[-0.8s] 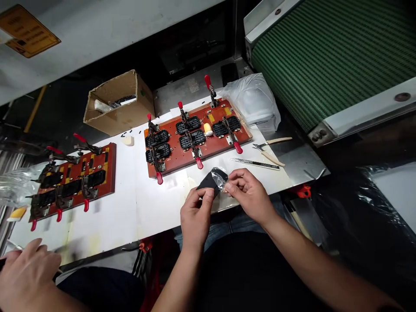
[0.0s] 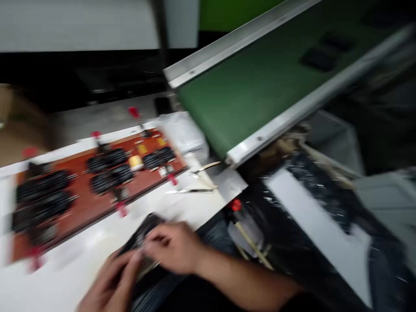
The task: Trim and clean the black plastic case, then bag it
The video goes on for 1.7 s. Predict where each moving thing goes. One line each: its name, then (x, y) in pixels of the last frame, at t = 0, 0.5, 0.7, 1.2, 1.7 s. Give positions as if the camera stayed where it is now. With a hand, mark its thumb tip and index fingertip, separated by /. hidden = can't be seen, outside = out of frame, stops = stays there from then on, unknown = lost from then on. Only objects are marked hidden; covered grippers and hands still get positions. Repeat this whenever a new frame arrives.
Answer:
black plastic case: (142, 238) (146, 236) (146, 232) (134, 236) (133, 242)
clear plastic film: (147, 249) (154, 234) (152, 228) (155, 214) (136, 236)
left hand: (148, 250)/(148, 250) (155, 238)/(153, 241) (143, 244)/(147, 248) (133, 250)/(134, 238) (129, 254)/(122, 246)
right hand: (142, 263)/(142, 255) (164, 233)/(165, 234) (158, 234)/(163, 228) (166, 218)/(163, 220) (151, 250)/(139, 252)

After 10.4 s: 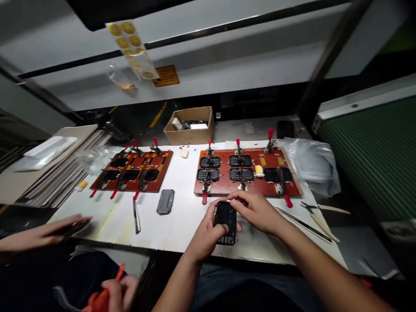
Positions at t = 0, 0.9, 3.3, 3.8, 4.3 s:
black plastic case: (225, 223) (272, 155) (275, 159) stops
left hand: (231, 225)/(226, 200) (268, 151)/(264, 148) (274, 129)/(268, 129) unknown
right hand: (233, 202)/(229, 202) (281, 223)/(274, 222) unknown

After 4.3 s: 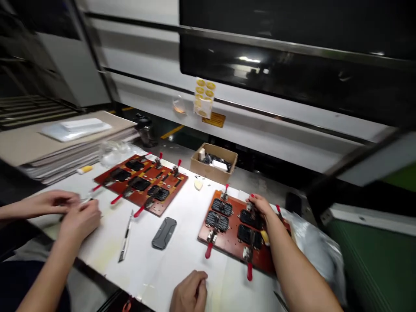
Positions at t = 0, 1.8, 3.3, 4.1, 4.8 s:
black plastic case: (252, 218) outside hidden outside (202, 141)
red-handled toggle clamp: (252, 205) (262, 206) stops
left hand: (201, 283)/(208, 283) outside/(242, 295) unknown
right hand: (247, 196)/(247, 201) outside outside outside unknown

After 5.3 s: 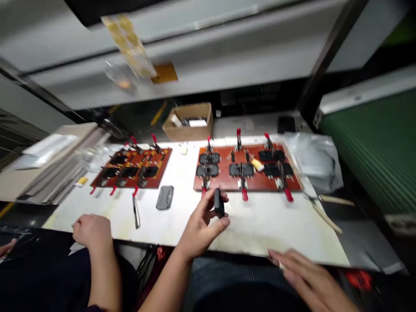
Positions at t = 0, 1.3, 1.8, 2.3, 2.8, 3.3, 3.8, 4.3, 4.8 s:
black plastic case: (219, 204) (242, 248) (247, 257) (239, 241) (239, 241) (240, 242) (246, 254) (234, 228) (238, 225)
craft knife: hidden (255, 264) (273, 239) (265, 253) (261, 244) (254, 257) (265, 227) (292, 213) (302, 218)
left hand: (224, 214)/(216, 185) (250, 265)/(248, 232) (256, 279)/(255, 240) (231, 231)/(230, 218) (246, 256)/(243, 222) (246, 260)/(247, 227) (253, 273)/(254, 236) (245, 236)/(230, 211) (242, 242)/(236, 210)

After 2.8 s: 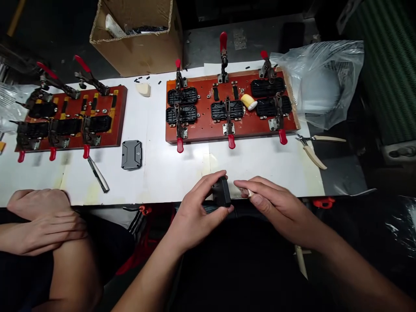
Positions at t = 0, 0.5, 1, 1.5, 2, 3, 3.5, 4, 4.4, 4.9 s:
black plastic case: (222, 192) (223, 193) (230, 204) (216, 179) (221, 175) (223, 178) (221, 174) (224, 177) stops
craft knife: (247, 192) (238, 205) (251, 174) (280, 156) (288, 160) stops
yellow sponge roll: (248, 101) (248, 101) (248, 101) (248, 101) (254, 97) (228, 168) (226, 169) (238, 186) (232, 170) (232, 168)
left hand: (230, 206)/(227, 172) (229, 210)/(231, 177) (237, 220)/(240, 186) (229, 186)/(211, 162) (225, 191)/(218, 160) (228, 190)/(223, 164) stops
right hand: (249, 201)/(232, 184) (249, 212)/(230, 199) (255, 179)/(243, 170) (280, 155)/(275, 147) (249, 112)/(245, 99) (225, 167)/(227, 163) (229, 175)/(229, 172) (241, 186)/(230, 185) (238, 175)/(229, 174) (238, 172)/(230, 171)

